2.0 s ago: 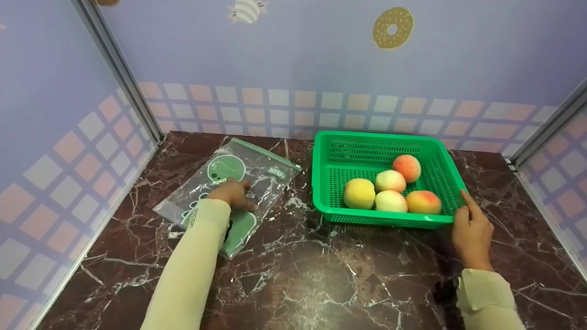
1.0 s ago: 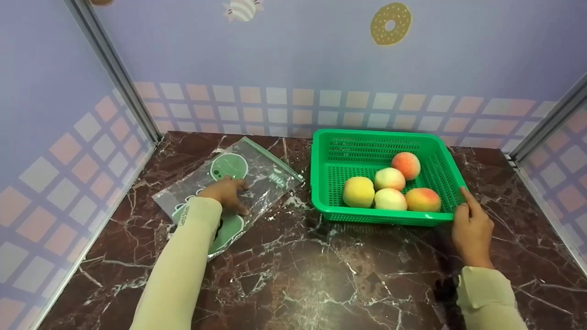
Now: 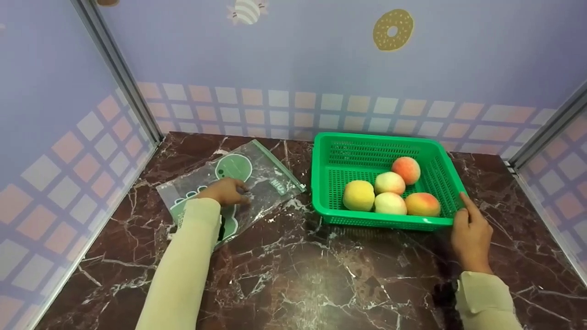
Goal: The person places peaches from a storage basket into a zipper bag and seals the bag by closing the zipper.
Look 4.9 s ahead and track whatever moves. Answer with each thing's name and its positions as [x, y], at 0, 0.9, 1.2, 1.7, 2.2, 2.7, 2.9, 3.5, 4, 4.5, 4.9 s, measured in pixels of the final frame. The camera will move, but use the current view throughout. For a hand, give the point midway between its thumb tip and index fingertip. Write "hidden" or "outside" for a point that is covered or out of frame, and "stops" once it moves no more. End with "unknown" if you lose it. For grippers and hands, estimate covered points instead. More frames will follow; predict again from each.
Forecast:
left hand: [247, 191] [249, 179] [251, 188] [251, 189] [251, 189] [252, 190] [252, 190] [252, 188] [249, 189] [247, 191] [244, 192]

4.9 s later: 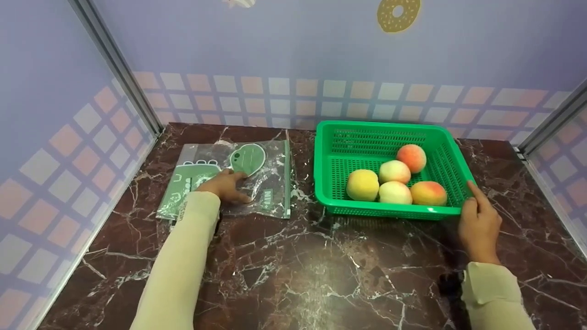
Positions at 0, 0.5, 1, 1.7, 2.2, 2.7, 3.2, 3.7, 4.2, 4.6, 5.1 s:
left hand: [246, 183] [243, 185] [243, 185] [245, 185] [243, 184] [244, 182] [264, 176] [272, 170] [278, 172] [281, 172] [283, 177]

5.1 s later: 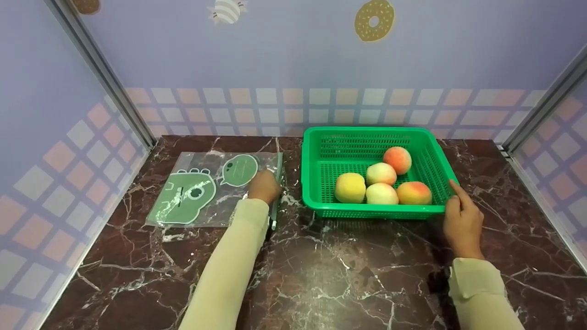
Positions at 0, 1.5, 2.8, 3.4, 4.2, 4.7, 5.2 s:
left hand: [273, 183] [266, 175] [260, 173] [262, 174] [259, 172] stops
right hand: [451, 183] [449, 181] [400, 169] [379, 168] [350, 169] [339, 170] [330, 171]

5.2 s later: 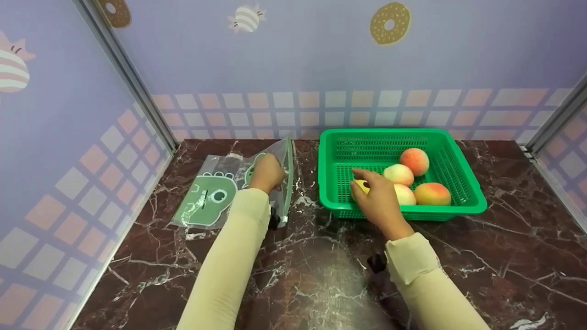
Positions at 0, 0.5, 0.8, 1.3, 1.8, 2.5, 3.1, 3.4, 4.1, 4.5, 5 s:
clear zipper bag with green cartoon print: [239, 189] [238, 189] [237, 189] [237, 189] [237, 189] [239, 188] [242, 187] [241, 188] [240, 181] [241, 177] [242, 174]
left hand: [277, 172] [274, 171] [273, 171] [270, 170] [271, 168] [273, 168] [273, 163] [272, 163] [255, 153] [240, 139] [228, 133]
right hand: [347, 172] [337, 174] [330, 174] [314, 172] [306, 172] [295, 172] [283, 170] [280, 171] [278, 173] [282, 174] [284, 174]

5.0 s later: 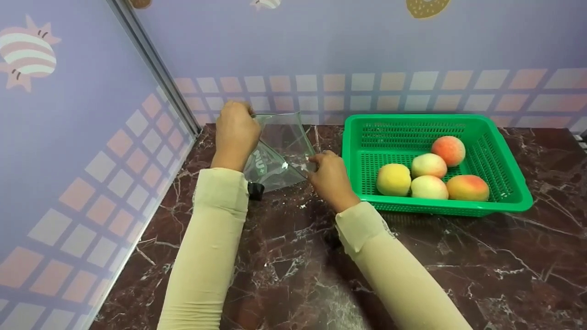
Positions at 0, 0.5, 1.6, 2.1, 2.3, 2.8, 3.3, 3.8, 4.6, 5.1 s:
clear zipper bag with green cartoon print: [262, 161] [262, 160] [263, 162] [266, 163] [268, 163] [276, 163] [280, 168] [284, 170] [292, 170] [294, 171]
left hand: [249, 119] [243, 119] [238, 110] [255, 112] [262, 114] [278, 117] [285, 119] [292, 120] [305, 125] [309, 128]
right hand: [306, 162] [308, 154] [322, 150] [318, 147] [320, 148] [323, 148] [331, 148] [338, 148] [353, 150] [358, 153]

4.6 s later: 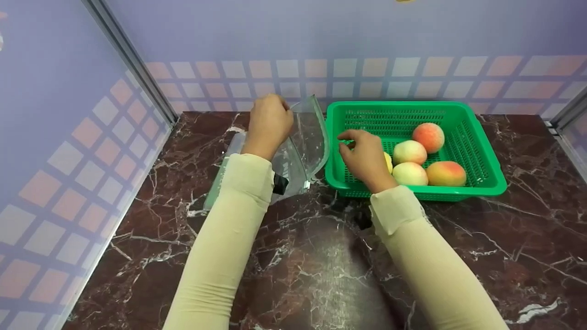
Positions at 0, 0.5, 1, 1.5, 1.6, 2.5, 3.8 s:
yellow peach: [378, 166] [378, 166] [378, 166] [378, 166] [378, 166] [374, 168] [372, 153]
left hand: [285, 112] [290, 115] [295, 114] [293, 114] [292, 114] [295, 118] [296, 119]
right hand: [335, 137] [340, 141] [346, 144] [352, 150] [353, 151] [359, 160] [358, 148]

